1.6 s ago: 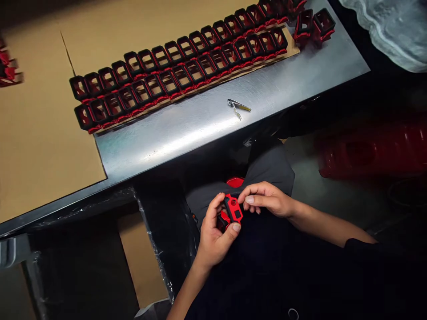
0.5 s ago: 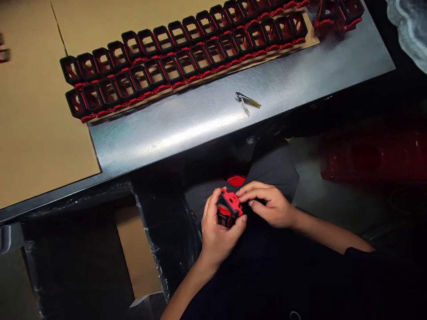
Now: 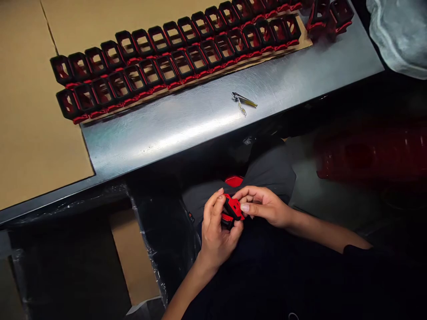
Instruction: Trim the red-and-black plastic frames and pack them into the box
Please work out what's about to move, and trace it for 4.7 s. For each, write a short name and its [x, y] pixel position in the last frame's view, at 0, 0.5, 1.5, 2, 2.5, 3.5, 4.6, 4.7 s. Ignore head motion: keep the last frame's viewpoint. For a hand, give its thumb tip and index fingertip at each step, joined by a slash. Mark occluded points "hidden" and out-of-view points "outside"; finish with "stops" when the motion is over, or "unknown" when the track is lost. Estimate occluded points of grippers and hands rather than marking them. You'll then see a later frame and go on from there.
metal nail clipper: [242, 100] [242, 100] [242, 100] [242, 100] [242, 100] [255, 214] [247, 217] [246, 217]
red-and-black plastic frame: [234, 207] [237, 210] [222, 213] [226, 214] [227, 211] [239, 215] [232, 213] [231, 213]
red-and-black plastic frame: [226, 220] [225, 226] [216, 227] [219, 226] [221, 224] [226, 224] [219, 223] [219, 223]
left hand: [235, 215]/[223, 195] [238, 220]/[213, 200] [235, 222]/[211, 199] [239, 223]/[212, 198] [234, 220]/[214, 195] [243, 225]/[233, 198] [238, 221]/[224, 197] [237, 220]/[224, 198]
right hand: [239, 208]/[232, 203] [244, 205]/[237, 204] [228, 217]/[227, 211] [233, 213]/[227, 212] [232, 220]/[228, 217] [256, 224]/[254, 225] [251, 228]/[242, 228] [250, 228]/[241, 228]

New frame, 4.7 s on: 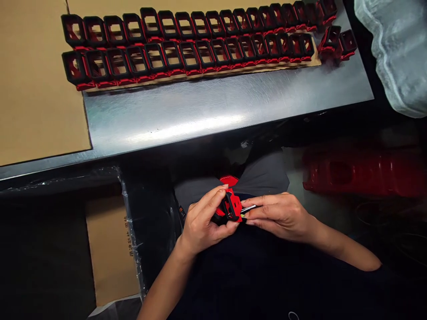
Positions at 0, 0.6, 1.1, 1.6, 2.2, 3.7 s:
metal nail clipper: [249, 210] [239, 195] [246, 137] [248, 96] stops
red-and-black plastic frame: [233, 205] [214, 207] [213, 209] [217, 210] [228, 212] [228, 203]
red-and-black plastic frame: [220, 214] [204, 217] [205, 222] [210, 224] [220, 223] [219, 215]
left hand: [235, 215]/[229, 188] [230, 222]/[207, 194] [229, 223]/[202, 201] [230, 220]/[201, 192] [238, 222]/[219, 195] [237, 214]/[218, 188]
right hand: [250, 222]/[241, 221] [249, 197]/[246, 197] [248, 142]/[253, 140] [242, 179]/[237, 177] [234, 192]/[232, 204] [237, 206]/[230, 204]

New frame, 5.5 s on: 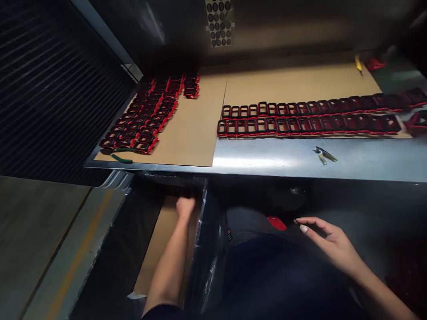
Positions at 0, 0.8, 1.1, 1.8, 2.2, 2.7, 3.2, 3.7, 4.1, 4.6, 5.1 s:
red-and-black plastic frame: hidden [293, 235] [292, 240] [302, 245] [299, 244] [305, 249] [304, 251] [302, 255] [305, 257] [300, 251] [294, 249]
left hand: [195, 193]/[191, 194] [278, 208]/[295, 221] [275, 213]/[289, 223] [317, 262]/[295, 229] [307, 266]/[291, 226] [298, 259]/[300, 228] [297, 264]/[297, 232] [299, 264]/[304, 232] [311, 277]/[295, 225] [295, 261]/[296, 241] [299, 270]/[287, 234]
right hand: [300, 226]/[296, 222] [299, 251]/[296, 245] [295, 245]/[296, 249] [307, 254]/[301, 252] [314, 249]/[304, 245] [318, 254]/[304, 248] [311, 258]/[306, 256] [314, 259]/[294, 244] [313, 253]/[292, 251] [299, 263]/[304, 262] [311, 248]/[307, 247]

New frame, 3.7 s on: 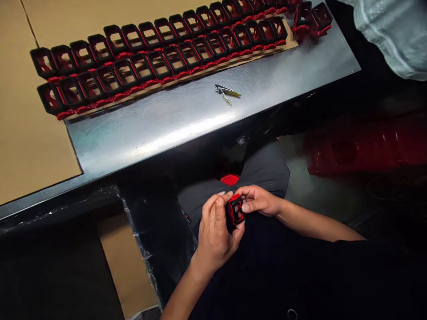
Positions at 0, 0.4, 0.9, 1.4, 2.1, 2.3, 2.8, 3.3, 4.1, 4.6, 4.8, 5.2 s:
metal nail clipper: [226, 92] [226, 92] [226, 92] [226, 92] [226, 92] [226, 92] [231, 106] [252, 210] [248, 210] [247, 210] [247, 210] [244, 214]
red-and-black plastic frame: [236, 212] [238, 211] [234, 208] [225, 212] [226, 212] [226, 212] [218, 208] [235, 207] [231, 208] [231, 208] [231, 208] [228, 210]
left hand: [239, 216]/[221, 199] [248, 223]/[215, 193] [229, 222]/[233, 198] [233, 229]/[217, 202] [237, 225]/[214, 199] [233, 223]/[213, 199] [229, 215]/[206, 191] [241, 218]/[226, 191] [243, 225]/[220, 194] [242, 222]/[220, 196] [242, 221]/[220, 196] [238, 223]/[216, 195]
right hand: [244, 209]/[231, 203] [243, 204]/[232, 208] [233, 221]/[238, 217] [241, 200]/[238, 201] [234, 217]/[235, 215] [234, 215]/[236, 216] [233, 113]/[233, 107] [250, 220]/[249, 221] [248, 222]/[247, 220] [249, 223]/[246, 220] [248, 222]/[246, 220] [246, 224]/[238, 226]

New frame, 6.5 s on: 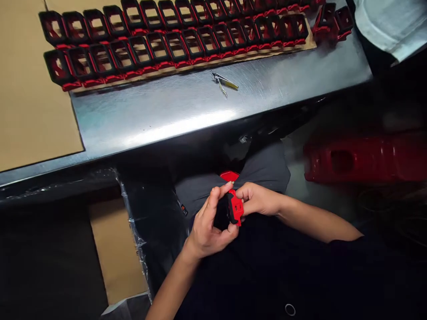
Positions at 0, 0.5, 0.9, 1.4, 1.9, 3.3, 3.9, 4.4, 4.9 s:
red-and-black plastic frame: [234, 208] [240, 213] [239, 214] [239, 214] [227, 213] [223, 212] [228, 221] stops
left hand: [234, 220]/[217, 189] [234, 224]/[225, 188] [235, 226]/[228, 189] [234, 225]/[224, 188] [232, 225]/[216, 193] [234, 222]/[214, 205] [235, 226]/[219, 218] [236, 226]/[223, 221] [236, 225]/[225, 220]
right hand: [232, 220]/[235, 218] [237, 230]/[236, 222] [235, 230]/[236, 223] [237, 230]/[235, 222] [234, 215]/[228, 220] [228, 214]/[223, 214] [238, 216]/[246, 226] [239, 217]/[247, 228] [239, 217]/[250, 224]

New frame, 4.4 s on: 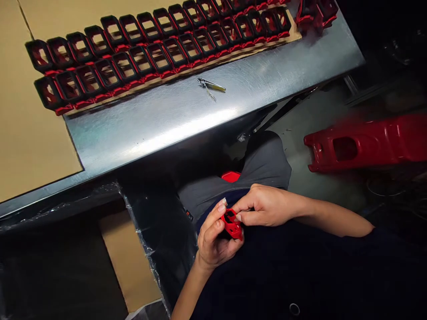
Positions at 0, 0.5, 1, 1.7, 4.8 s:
red-and-black plastic frame: [232, 224] [234, 223] [234, 224] [217, 217] [227, 134]
left hand: [239, 227]/[224, 225] [240, 226]/[226, 224] [239, 228]/[224, 224] [225, 234]/[206, 201] [212, 182]/[206, 164]
right hand: [241, 219]/[250, 229] [240, 218]/[253, 224] [241, 222]/[250, 229] [237, 220]/[226, 220] [240, 143]/[232, 124]

